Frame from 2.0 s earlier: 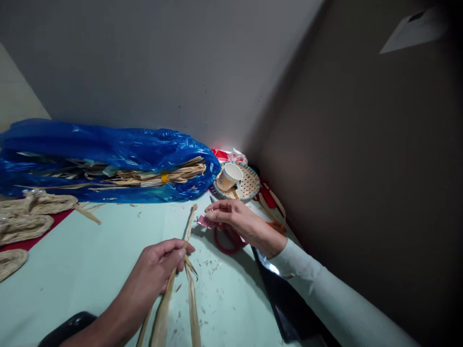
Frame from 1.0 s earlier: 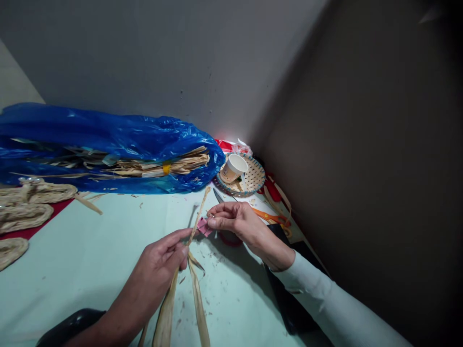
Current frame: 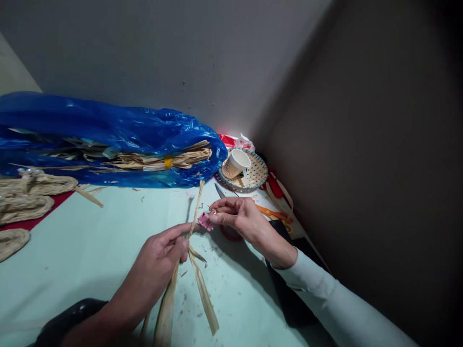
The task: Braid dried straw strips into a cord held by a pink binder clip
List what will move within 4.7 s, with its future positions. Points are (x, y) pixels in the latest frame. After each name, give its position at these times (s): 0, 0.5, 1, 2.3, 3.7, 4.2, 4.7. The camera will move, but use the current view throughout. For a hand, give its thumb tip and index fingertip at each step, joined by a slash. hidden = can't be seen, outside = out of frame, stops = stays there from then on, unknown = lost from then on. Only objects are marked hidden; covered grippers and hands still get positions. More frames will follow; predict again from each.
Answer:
pink binder clip: (205, 222) (204, 222) (203, 225) (203, 217) (202, 210) stops
partly braided straw strips: (187, 241) (187, 243) (189, 244) (189, 241) (189, 251) (188, 255) (189, 257)
left hand: (194, 235)/(193, 228) (193, 236)/(193, 228) (195, 237)/(201, 233) (193, 235)/(197, 232) (203, 243)/(197, 247) (201, 243)/(195, 237) (197, 247)/(195, 256)
right hand: (204, 218)/(208, 216) (201, 217)/(206, 216) (200, 220)/(205, 219) (199, 214)/(204, 210) (195, 247)/(193, 230) (200, 243)/(190, 256) (197, 241)/(191, 259)

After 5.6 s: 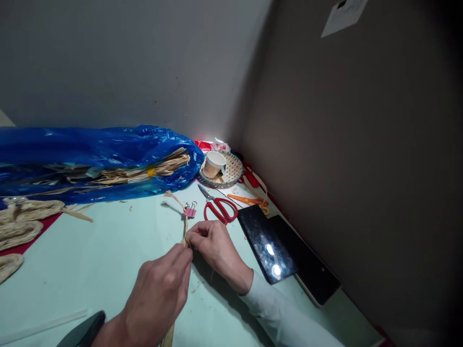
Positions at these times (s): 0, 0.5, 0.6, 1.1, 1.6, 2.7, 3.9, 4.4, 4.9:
left hand: (186, 257)/(193, 262) (187, 246)/(182, 263) (185, 234)/(182, 243) (194, 235)/(188, 246) (192, 235)/(180, 247) (194, 234)/(185, 247) (189, 249)/(188, 264) (190, 241)/(184, 254) (197, 239)/(190, 243)
right hand: (191, 239)/(185, 246) (189, 236)/(186, 245) (190, 237)/(187, 244) (195, 237)/(192, 250) (198, 241)/(196, 249) (194, 229)/(192, 242) (193, 239)/(201, 253) (192, 240)/(190, 254) (193, 242)/(186, 260)

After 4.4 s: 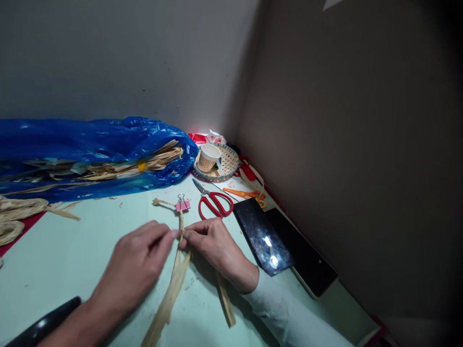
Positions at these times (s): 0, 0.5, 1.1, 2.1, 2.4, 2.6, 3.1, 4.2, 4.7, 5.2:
left hand: (183, 237)/(177, 250) (190, 235)/(184, 239) (186, 239)/(174, 249) (189, 238)/(180, 244) (188, 239)/(180, 249) (186, 243)/(173, 258) (186, 247)/(179, 264) (189, 238)/(183, 243) (185, 239)/(171, 254) (182, 238)/(173, 252)
right hand: (184, 236)/(183, 251) (186, 238)/(178, 257) (191, 255)/(185, 258) (187, 231)/(183, 242) (183, 235)/(182, 251) (186, 236)/(183, 249) (188, 240)/(192, 257) (188, 243)/(177, 254) (192, 246)/(191, 260) (180, 266)/(174, 265)

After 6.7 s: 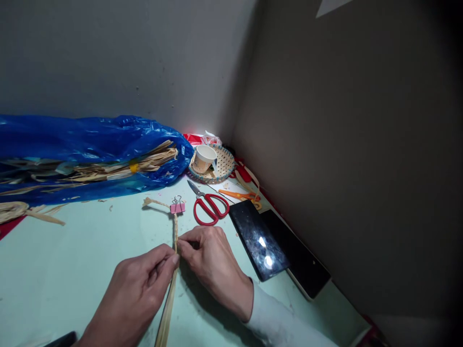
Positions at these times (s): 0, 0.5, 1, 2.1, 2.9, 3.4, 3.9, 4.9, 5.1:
left hand: (185, 259)/(172, 279) (174, 246)/(172, 256) unknown
right hand: (185, 249)/(194, 265) (180, 245)/(176, 259) (183, 249)/(188, 263) (181, 246)/(172, 260) (185, 251)/(182, 266) (174, 261)/(173, 277) (175, 245)/(169, 257) (175, 245)/(172, 260) (173, 242)/(167, 261)

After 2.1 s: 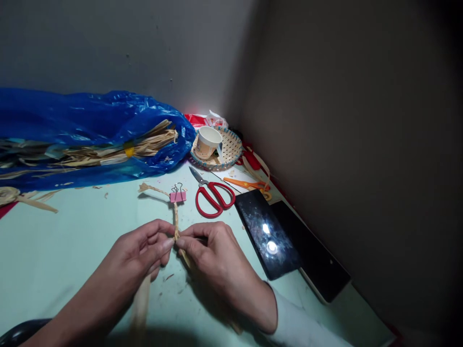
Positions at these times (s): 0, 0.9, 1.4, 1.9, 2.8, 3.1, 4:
left hand: (178, 235)/(175, 236) (181, 233)/(169, 252) (179, 237)/(172, 251) (181, 245)/(173, 249) unknown
right hand: (180, 240)/(170, 254) (185, 246)/(182, 262) (173, 256)/(172, 272) (174, 238)/(168, 251) (172, 240)/(169, 257) (169, 237)/(163, 258) (183, 256)/(182, 273)

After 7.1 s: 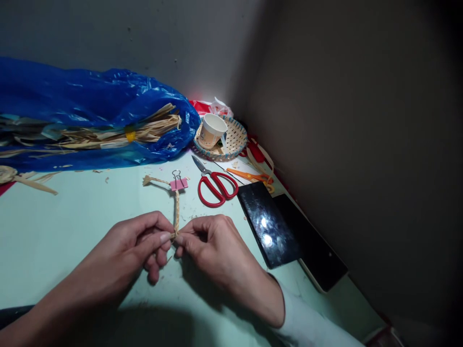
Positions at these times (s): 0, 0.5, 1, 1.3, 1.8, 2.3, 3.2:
partly braided straw strips: (176, 235) (178, 236) (173, 239) (170, 241) (170, 242) (171, 243) (175, 237)
left hand: (180, 233)/(173, 244) (183, 234)/(170, 247) (180, 236)/(164, 255) (177, 236)/(163, 260) (178, 242)/(174, 258) (174, 236)/(171, 256) (182, 238)/(171, 251)
right hand: (179, 237)/(177, 260) (191, 236)/(192, 257) (176, 268)/(170, 270) (175, 260)/(174, 271) (174, 235)/(169, 253) (179, 237)/(176, 251) (188, 240)/(187, 251)

